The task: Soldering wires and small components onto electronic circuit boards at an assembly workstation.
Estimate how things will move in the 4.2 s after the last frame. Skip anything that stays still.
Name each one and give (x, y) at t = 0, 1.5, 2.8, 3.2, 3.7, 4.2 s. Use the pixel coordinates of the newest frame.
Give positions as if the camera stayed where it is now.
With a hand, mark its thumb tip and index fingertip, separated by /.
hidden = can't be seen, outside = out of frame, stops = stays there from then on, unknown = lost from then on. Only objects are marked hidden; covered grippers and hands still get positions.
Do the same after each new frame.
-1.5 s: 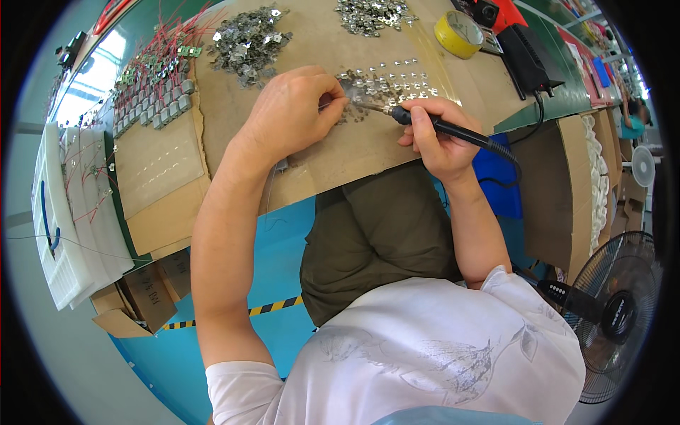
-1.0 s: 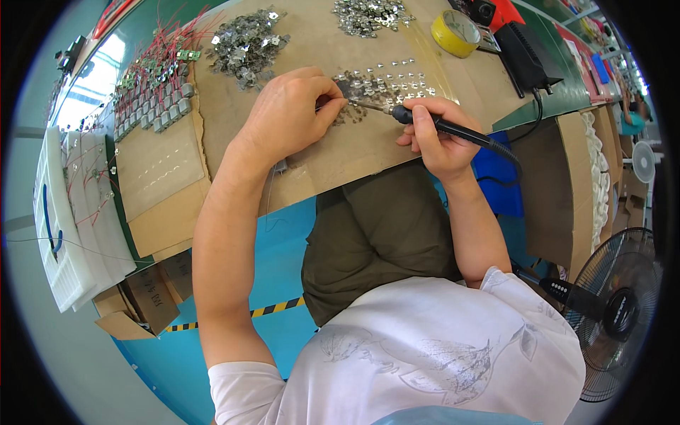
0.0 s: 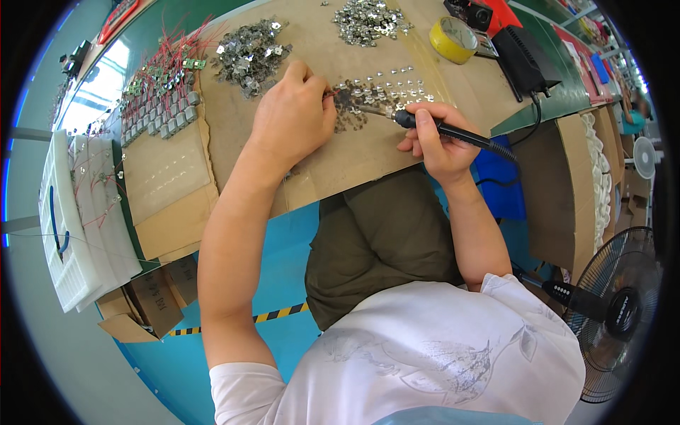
black soldering iron: (425, 123) (420, 122) (433, 113) (476, 76) (331, 30) (310, 35)
left hand: (324, 95)/(323, 89) (336, 111)/(333, 107) (339, 111)/(335, 108) (340, 111)/(338, 110) stops
right hand: (416, 115)/(409, 109) (410, 113)/(404, 108) (425, 105)/(418, 95) (462, 63)/(462, 44) (317, 36)/(302, 22) (302, 41)/(283, 31)

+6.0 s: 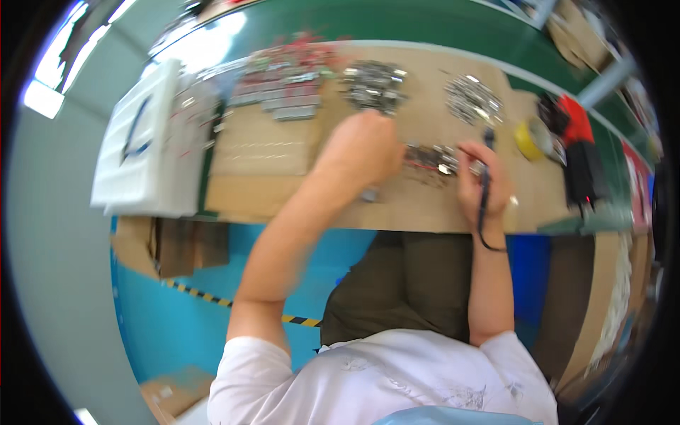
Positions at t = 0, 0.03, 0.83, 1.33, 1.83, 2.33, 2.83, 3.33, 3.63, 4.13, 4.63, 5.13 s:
black soldering iron: (487, 168) (489, 171) (489, 165) (479, 164) (464, 165) (458, 165) (455, 165) (470, 162) (486, 161) (459, 161) (453, 164) (452, 165)
small motor with red wires and green circuit board: hidden hidden hidden hidden hidden hidden hidden hidden (382, 138) (400, 192) stops
thin solder wire: hidden hidden (149, 112) (157, 113) (165, 114) (230, 148) (226, 148) hidden hidden hidden hidden hidden
left hand: (399, 151)/(380, 148) (397, 156)/(375, 154) (240, 35)/(231, 45) (125, 75)/(123, 77) (173, 40)/(170, 42) (234, 97)/(231, 106) (236, 100)/(228, 101) (231, 51)/(220, 52) (323, 152)/(329, 138) (371, 143)/(389, 123) (399, 118)/(402, 94) (405, 98)/(401, 100)
right hand: (458, 152)/(465, 143) (463, 154)/(469, 146) (467, 153)/(473, 142) (460, 156)/(462, 149) (447, 163)/(444, 151) (449, 166)/(444, 153) (448, 164)/(442, 153) (460, 157)/(461, 139) (466, 153)/(475, 136) (450, 167)/(445, 149) (444, 169)/(437, 154) (443, 171)/(435, 157)

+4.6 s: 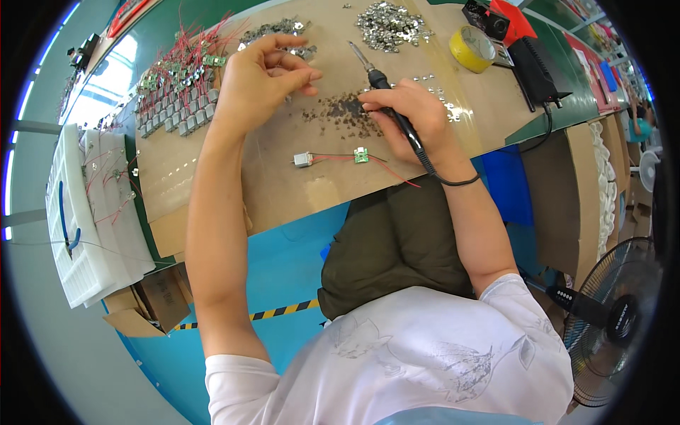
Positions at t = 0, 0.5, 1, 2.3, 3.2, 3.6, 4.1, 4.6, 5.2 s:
black soldering iron: (391, 102) (390, 103) (389, 105) (435, 140) (427, 135) (427, 135) (429, 133) (435, 126) (403, 135)
thin solder wire: hidden hidden (277, 163) (284, 173) (285, 182) (286, 182) (289, 171) (293, 152) (289, 151)
left hand: (311, 74)/(306, 47) (310, 51)/(308, 54) (315, 62)/(308, 65) (336, 108)/(332, 107) (340, 111)/(333, 110) (341, 113)/(335, 111) (344, 112)/(339, 110) (340, 95)/(331, 94) (340, 94)/(353, 96)
right hand: (383, 111)/(368, 98) (382, 113)/(367, 102) (380, 112)/(366, 99) (425, 131)/(420, 124) (416, 129)/(414, 119) (416, 129)/(415, 120) (415, 127)/(413, 118) (407, 132)/(406, 111) (382, 143)/(376, 126)

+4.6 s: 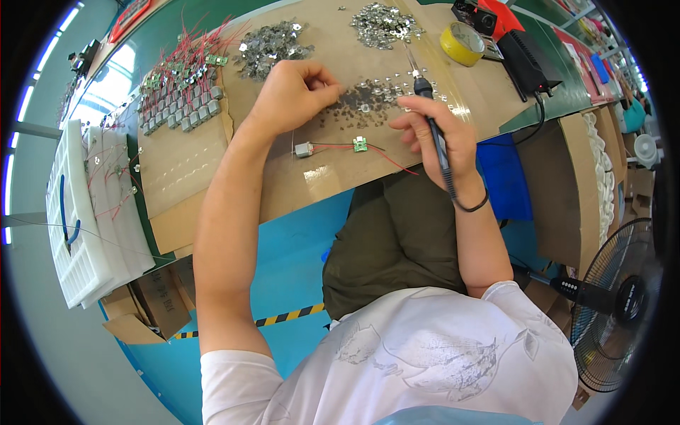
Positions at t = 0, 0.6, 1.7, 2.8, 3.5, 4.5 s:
black soldering iron: (430, 115) (400, 124) (402, 124) (424, 122) stops
small motor with red wires and green circuit board: (341, 145) (337, 138) (326, 131) (337, 111) (338, 110) (338, 105)
thin solder wire: (293, 147) (289, 146) hidden (292, 168) stops
left hand: (338, 91)/(329, 90) (337, 88)/(350, 91) (351, 115)/(345, 117) (346, 111)/(338, 106) stops
right hand: (404, 122)/(402, 101) (379, 133)/(373, 114) (380, 126)/(378, 111) (413, 112)/(409, 107) stops

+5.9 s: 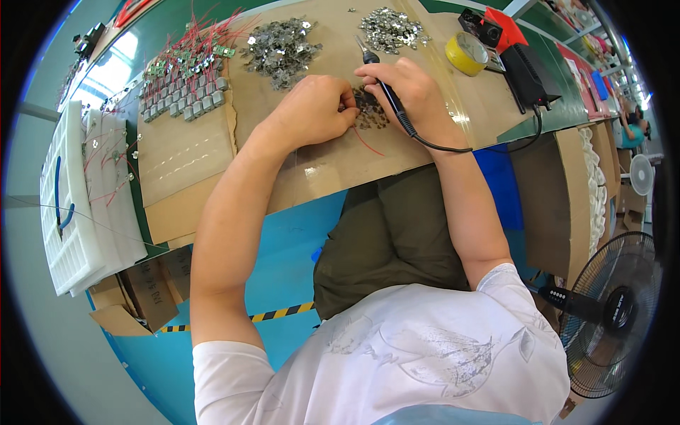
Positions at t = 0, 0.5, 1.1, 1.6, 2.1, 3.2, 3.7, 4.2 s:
black soldering iron: (384, 83) (396, 102) (401, 108) (398, 107) (398, 108) (420, 110) (444, 125) (434, 132)
left hand: (351, 111)/(346, 110) (352, 112)/(344, 107) (350, 111)/(341, 104) (350, 111)/(341, 104) (349, 111)/(340, 105) (337, 75)/(330, 75) (352, 103)/(348, 97) (350, 107)/(345, 100)
right hand: (375, 86)/(363, 73) (388, 105)/(376, 87) (390, 107)/(380, 90) (389, 108)/(379, 90) (390, 110)/(379, 94) (402, 107)/(408, 82) (435, 117)/(434, 108) (425, 121)/(422, 117)

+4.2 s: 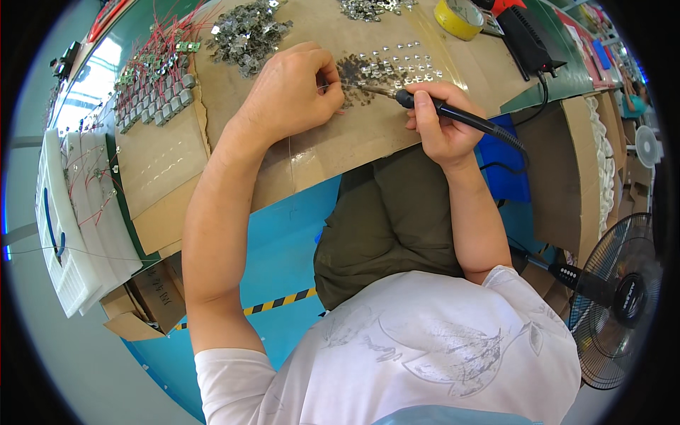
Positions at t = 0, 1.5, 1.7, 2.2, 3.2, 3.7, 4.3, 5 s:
black soldering iron: (427, 105) (426, 104) (427, 104) (427, 103) (441, 95) (439, 96) (430, 100) (429, 100)
left hand: (330, 84)/(324, 78) (333, 84)/(327, 79) (334, 84)/(328, 79) (337, 84)/(334, 80) (328, 61)/(336, 54) (338, 90)/(334, 81) stops
right hand: (416, 93)/(412, 88) (415, 94)/(411, 89) (415, 93)/(410, 89) (415, 92)/(410, 87) (434, 84)/(426, 78) (430, 85)/(423, 78) (418, 90)/(413, 86) unknown

